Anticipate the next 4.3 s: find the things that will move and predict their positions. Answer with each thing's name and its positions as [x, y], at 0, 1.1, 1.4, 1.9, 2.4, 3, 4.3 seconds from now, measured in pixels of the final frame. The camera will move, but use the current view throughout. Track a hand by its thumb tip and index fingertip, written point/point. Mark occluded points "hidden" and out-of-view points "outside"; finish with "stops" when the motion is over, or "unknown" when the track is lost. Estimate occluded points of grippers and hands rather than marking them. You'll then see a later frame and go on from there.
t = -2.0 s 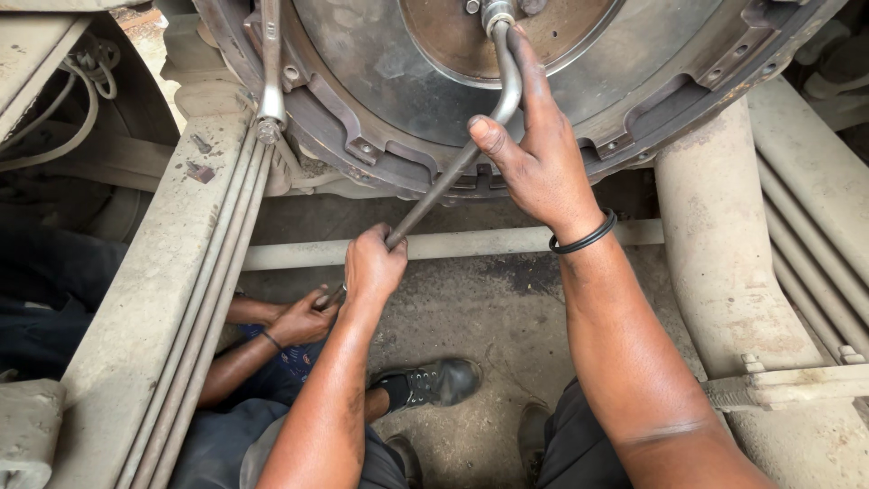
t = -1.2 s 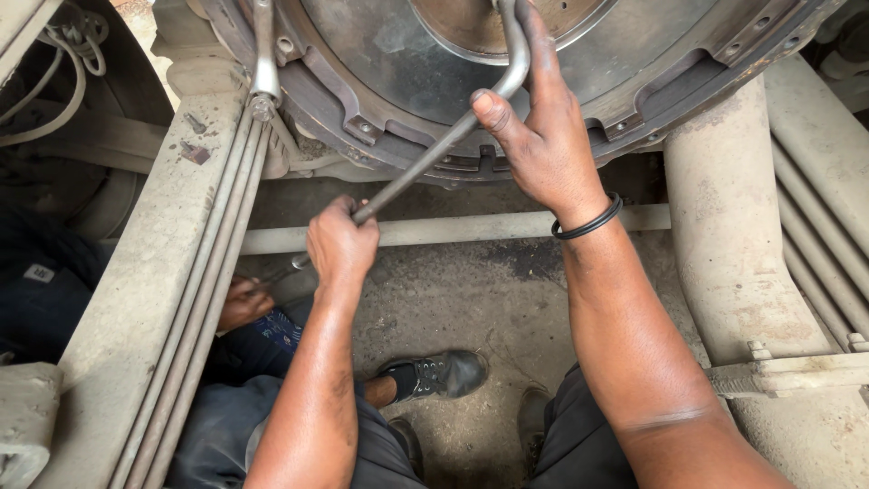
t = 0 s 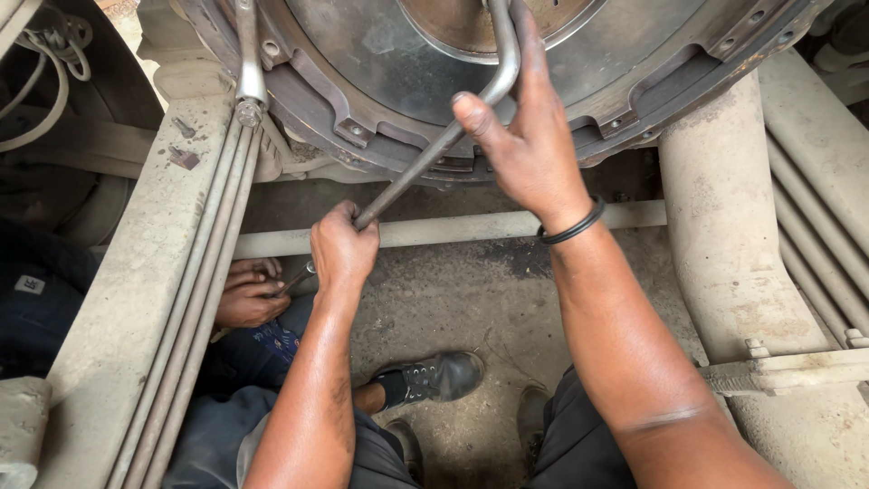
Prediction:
long L-shaped steel socket wrench: [414, 171] [534, 157] [537, 159] [503, 162] [500, 163] [505, 151] [464, 149]
left hand: [371, 218]/[364, 221] [529, 194]/[524, 207] [546, 187]/[535, 213] [500, 225]/[486, 230] [487, 233]/[475, 223] [524, 239]/[492, 171] [488, 222]/[447, 164]
right hand: [454, 113]/[525, 16] [558, 26]/outside [550, 12]/outside [522, 4]/outside [510, 11]/outside outside outside

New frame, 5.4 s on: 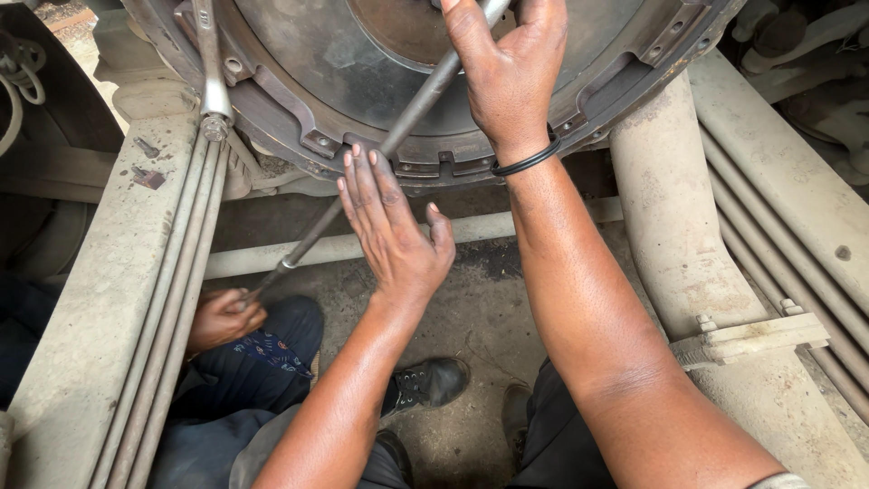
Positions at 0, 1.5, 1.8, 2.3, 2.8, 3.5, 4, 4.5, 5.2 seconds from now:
long L-shaped steel socket wrench: [394, 140] [446, 153] [489, 165] [499, 170] [482, 165] [480, 165] [477, 167] [451, 168] [427, 161]
left hand: [429, 207]/[369, 153] [425, 195]/[415, 172] [473, 212]/[460, 187] [498, 208]/[482, 181] [468, 205]/[461, 178] [467, 206]/[457, 177] [461, 204]/[453, 179] [439, 202]/[428, 177] [414, 188]/[403, 164]
right hand: [448, 2]/outside [488, 26]/outside [524, 60]/outside [518, 46]/outside [508, 41]/outside [505, 25]/outside [506, 22]/[512, 8] [508, 21]/[514, 27] [498, 20]/[512, 7]

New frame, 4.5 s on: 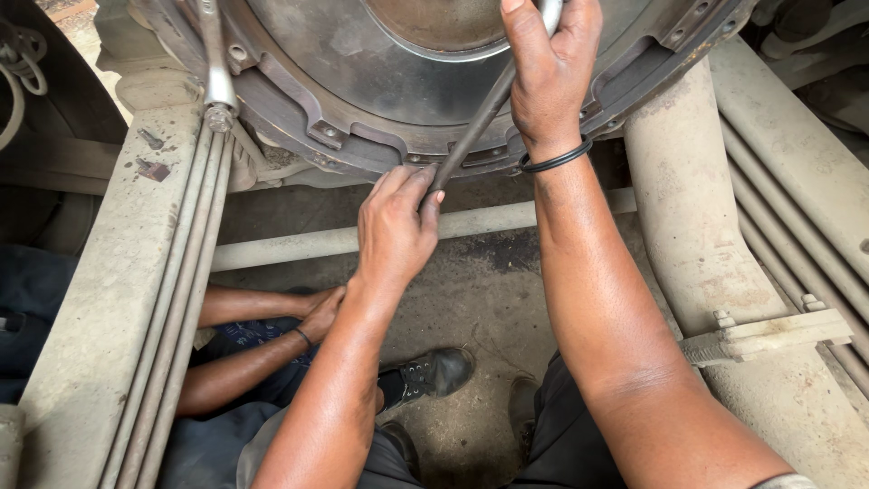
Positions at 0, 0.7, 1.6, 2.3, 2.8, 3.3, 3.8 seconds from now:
long L-shaped steel socket wrench: [454, 158] [429, 150] [410, 141] [477, 164] [490, 176] [466, 180] [453, 177]
left hand: [442, 193]/[430, 167] [416, 179]/[405, 154] [399, 169]/[385, 142] [464, 199]/[446, 182] [493, 202]/[476, 188] [464, 196]/[451, 194] [451, 198]/[438, 187]
right hand: [513, 1]/[518, 8] [502, 1]/outside outside [532, 54]/outside [515, 75]/outside [495, 67]/[504, 4] [475, 58]/[509, 7]

